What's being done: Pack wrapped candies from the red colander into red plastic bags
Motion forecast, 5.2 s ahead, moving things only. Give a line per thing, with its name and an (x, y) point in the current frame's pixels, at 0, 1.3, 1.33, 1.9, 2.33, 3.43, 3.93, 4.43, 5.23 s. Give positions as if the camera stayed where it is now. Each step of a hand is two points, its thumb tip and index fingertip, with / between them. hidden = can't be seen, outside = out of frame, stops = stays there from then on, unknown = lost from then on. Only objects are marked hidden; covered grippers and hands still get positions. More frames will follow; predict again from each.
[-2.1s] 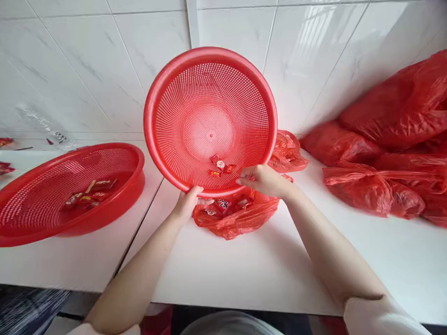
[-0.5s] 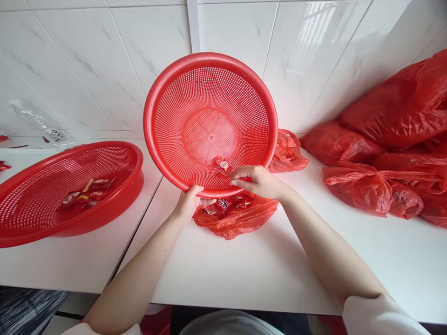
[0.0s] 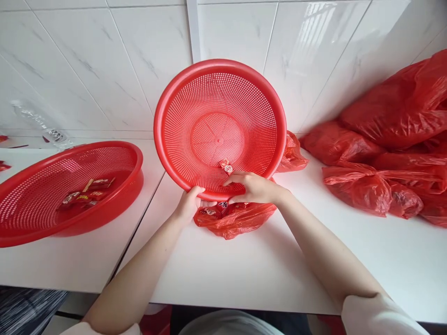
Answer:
red plastic colander: (219, 130) (212, 131) (211, 132) (196, 135) (227, 116) (119, 142) (17, 235) (61, 192) (61, 192)
red plastic bag: (235, 218) (235, 218) (235, 218) (235, 218) (235, 218) (235, 218) (235, 218) (235, 218) (260, 163)
red and white wrapped candy: (226, 167) (229, 183) (229, 183) (233, 207) (233, 207) (233, 207) (233, 207) hidden hidden
left hand: (206, 188)/(211, 186) (201, 185)/(201, 188) (201, 185)/(201, 188) (193, 181)/(192, 182) (176, 177)/(170, 157) unknown
right hand: (231, 202)/(223, 187) (232, 187)/(223, 185) (232, 187)/(224, 184) (245, 181)/(230, 172) (258, 156)/(256, 152) (227, 179)/(226, 170) (103, 228)/(98, 221) (193, 211)/(182, 193) (337, 89)/(318, 74)

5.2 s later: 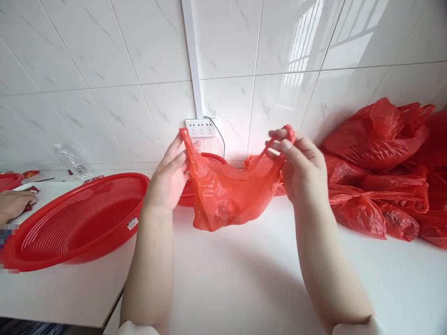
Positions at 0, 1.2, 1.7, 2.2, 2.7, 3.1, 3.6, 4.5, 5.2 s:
red plastic bag: (233, 194) (225, 219) (226, 216) (252, 181) (253, 229) (256, 233) (354, 175) (349, 180) (349, 180)
red plastic bag: hidden hidden hidden hidden hidden hidden hidden (257, 181) (262, 125)
left hand: (186, 151)/(189, 136) (214, 196)/(230, 195) (222, 179)/(226, 180) (190, 174)/(193, 159) (211, 198)/(216, 185) (208, 199)/(208, 187) (203, 193)/(201, 184) (233, 202)/(232, 189) (243, 197)/(236, 182)
right hand: (284, 144)/(274, 133) (238, 177)/(230, 174) (240, 174)/(234, 176) (295, 157)/(289, 159) (288, 191)/(280, 186) (242, 225)/(244, 218) (373, 172)/(373, 161) (268, 178)/(267, 178) (303, 145)/(289, 150)

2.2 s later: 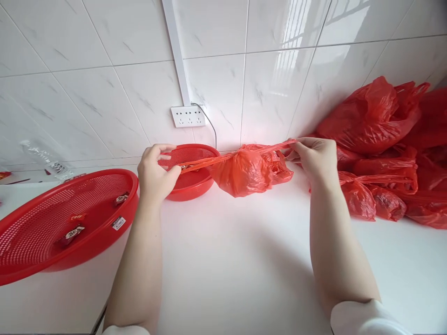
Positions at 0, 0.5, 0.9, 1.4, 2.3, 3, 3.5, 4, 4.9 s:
red plastic bag: (242, 173) (246, 224) (249, 227) (350, 160) (345, 165) stops
red plastic bag: hidden hidden hidden hidden (249, 171) (253, 108) (198, 175) (211, 196) (226, 216)
left hand: (175, 169)/(177, 151) (200, 193)/(206, 179) (197, 195)/(197, 182) (191, 188)/(190, 178) (224, 196)/(223, 182) (235, 189)/(228, 174) (199, 158)/(201, 157) (218, 177)/(220, 177) (210, 207)/(215, 205)
right hand: (288, 144)/(282, 146) (281, 181)/(273, 175) (235, 219)/(236, 211) (367, 156)/(367, 145) (260, 168)/(259, 168) (298, 129)/(282, 136) (243, 182)/(246, 182) (237, 173)/(237, 173) (233, 198)/(228, 193)

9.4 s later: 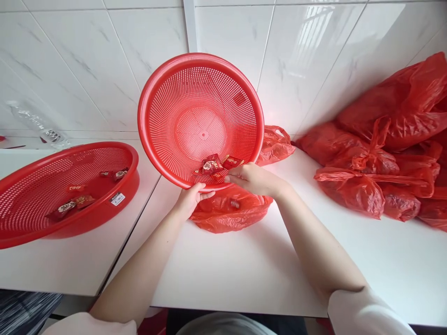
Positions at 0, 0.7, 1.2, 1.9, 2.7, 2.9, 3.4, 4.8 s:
red plastic colander: (201, 124) (211, 125) (214, 123) (221, 121) (220, 120) (211, 122) (204, 121) (209, 120)
right hand: (230, 178)/(234, 188) (229, 177)/(234, 185) (232, 165)/(229, 166) (243, 165)/(238, 153) (220, 195)/(213, 171) (225, 191)/(212, 179) (228, 178)/(217, 169) (224, 179)/(218, 175)

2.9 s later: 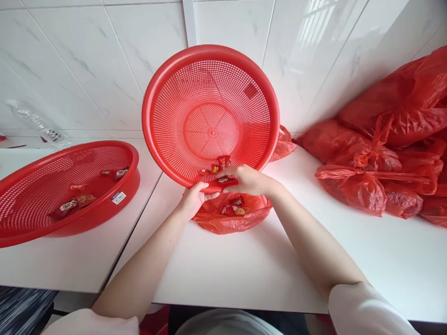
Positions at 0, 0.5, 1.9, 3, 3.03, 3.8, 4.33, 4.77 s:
red plastic colander: (210, 119) (204, 117) (211, 115) (209, 118) (210, 117) (222, 120) (211, 121) (195, 120)
red and yellow wrapped candy: (214, 168) (214, 168) (214, 168) (227, 181) (227, 181) (239, 201) stops
dark red wrapped candy: (224, 161) (224, 161) (224, 161) (224, 161) (224, 161) (231, 161) (223, 171) hidden
left hand: (210, 183)/(214, 177) (208, 181)/(211, 175) (210, 182)/(214, 176) (209, 183)/(211, 181) (209, 182)/(211, 181) (214, 185)/(216, 183) (209, 183)/(212, 182) (201, 178)/(199, 181)
right hand: (225, 189)/(213, 177) (228, 176)/(217, 167) (225, 177)/(219, 173) (229, 178)/(219, 176) (229, 178)/(219, 176) (226, 172)/(226, 163) (227, 180)/(226, 185) (242, 170)/(235, 169)

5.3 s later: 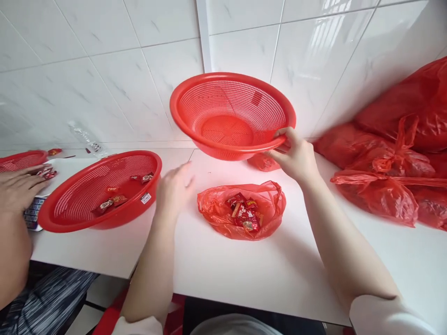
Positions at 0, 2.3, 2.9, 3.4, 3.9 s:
red plastic colander: (233, 116) (108, 179) stops
red plastic bag: (242, 210) (242, 210) (240, 199) (240, 148) (237, 169)
right hand: (264, 150)/(272, 138) (195, 195)/(194, 183) (285, 178)/(281, 171) (294, 124)/(295, 111) (257, 154)/(251, 151)

